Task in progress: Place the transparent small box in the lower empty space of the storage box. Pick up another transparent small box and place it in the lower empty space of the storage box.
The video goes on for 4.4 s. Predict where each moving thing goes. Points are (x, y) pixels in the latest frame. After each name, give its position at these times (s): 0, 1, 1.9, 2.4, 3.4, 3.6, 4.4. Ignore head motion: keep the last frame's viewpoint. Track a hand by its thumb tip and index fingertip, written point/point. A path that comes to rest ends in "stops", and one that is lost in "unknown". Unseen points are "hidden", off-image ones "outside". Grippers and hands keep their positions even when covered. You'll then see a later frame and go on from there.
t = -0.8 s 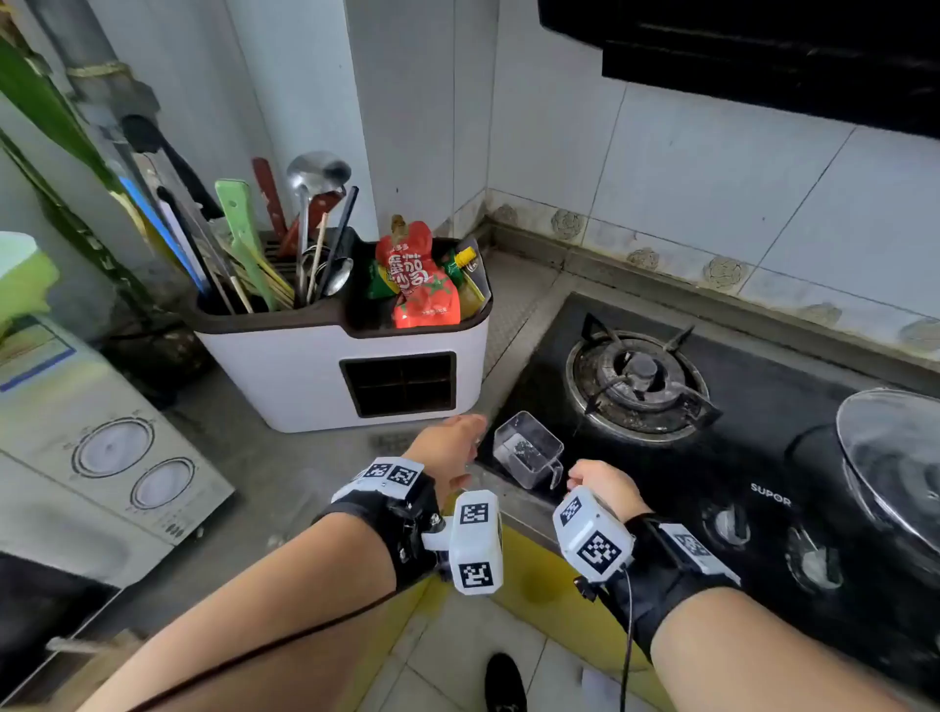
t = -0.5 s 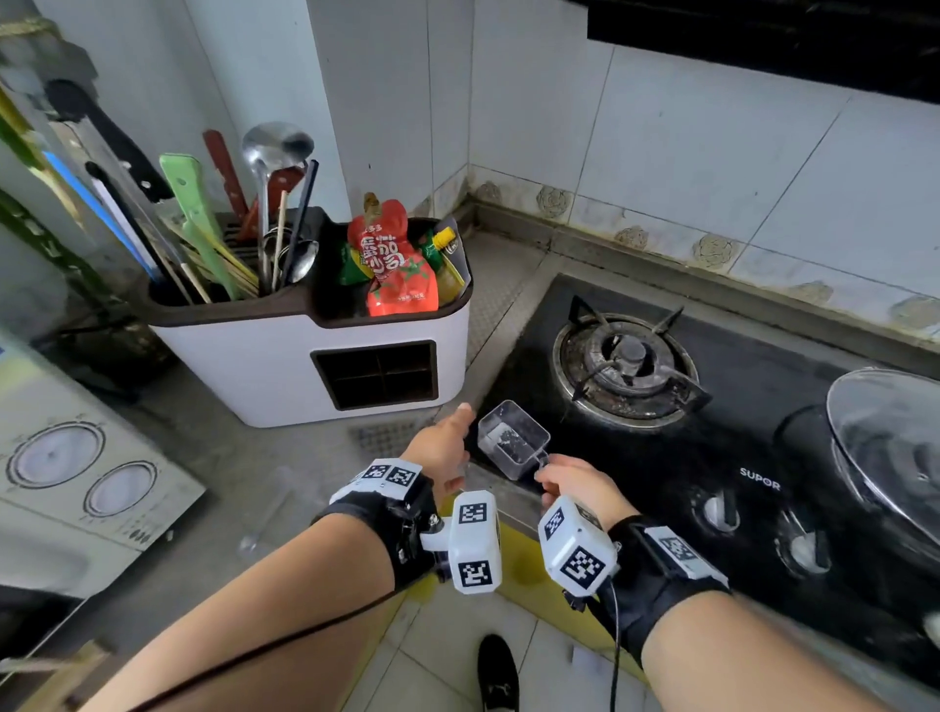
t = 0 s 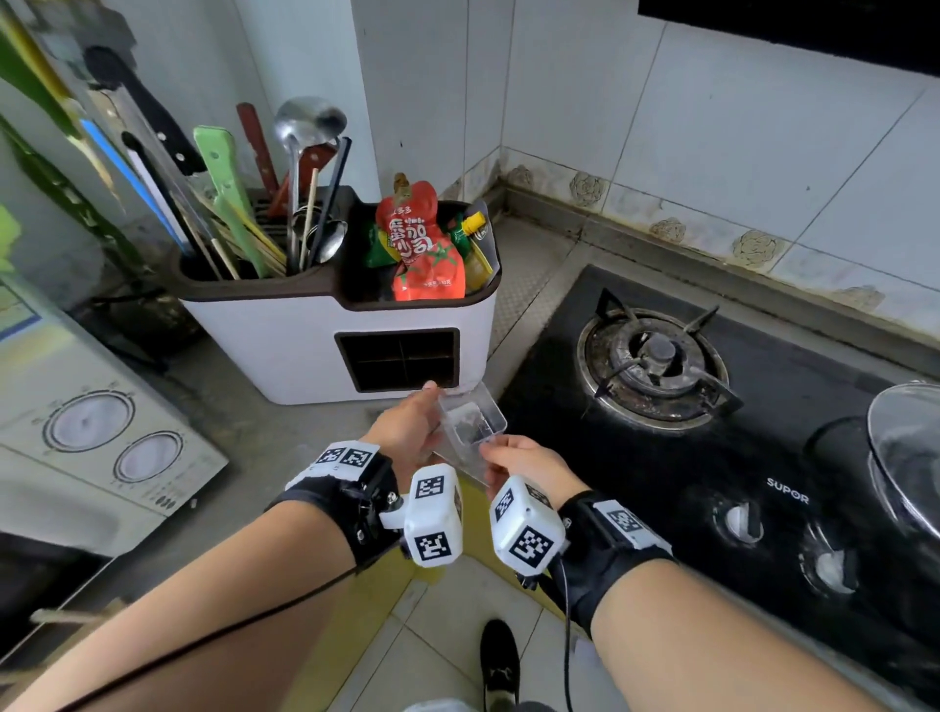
small transparent box: (472, 421) (427, 374) stops
small transparent box: (273, 500) (273, 500) (273, 500) (273, 500) (363, 379) (364, 372) (365, 347)
left hand: (435, 384)/(451, 401) (384, 345)/(411, 373) (296, 374)/(301, 392) (270, 477)/(272, 493) (351, 368)/(358, 396) (353, 356)/(359, 381) (340, 336)/(353, 351)
right hand: (478, 451)/(484, 450) (407, 406)/(421, 417) (380, 424)/(372, 440) (317, 491)/(322, 506) (375, 383)/(385, 379) (378, 368)/(385, 367) (387, 345)/(380, 346)

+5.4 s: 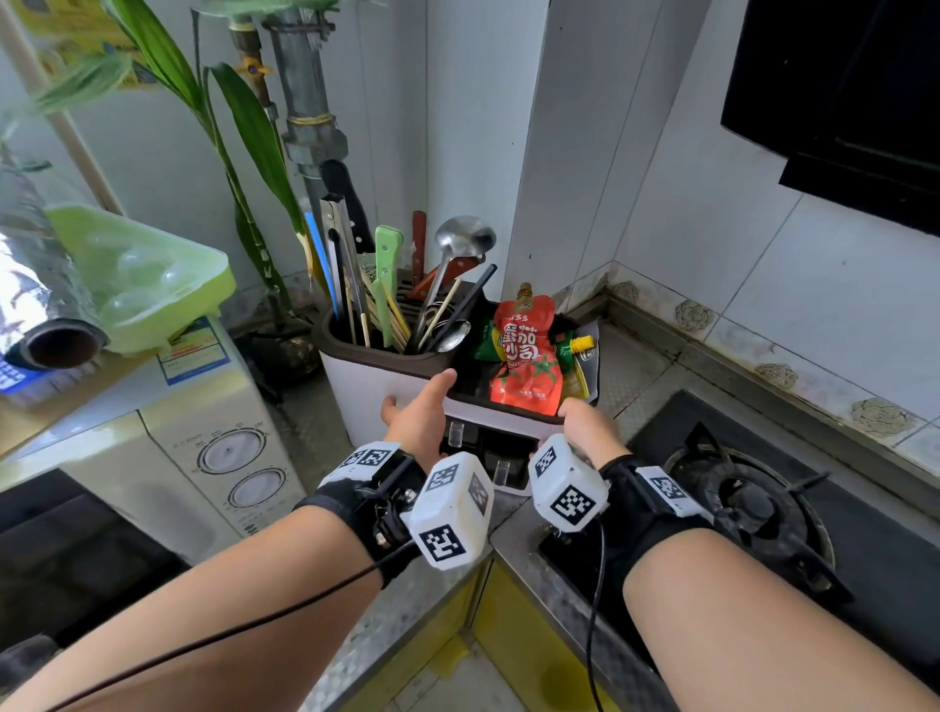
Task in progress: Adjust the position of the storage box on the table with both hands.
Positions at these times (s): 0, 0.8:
white and brown storage box: (448, 404) (430, 370)
left hand: (454, 368)/(401, 398) (413, 360)/(386, 368)
right hand: (549, 416)/(551, 426) (505, 417)/(503, 426)

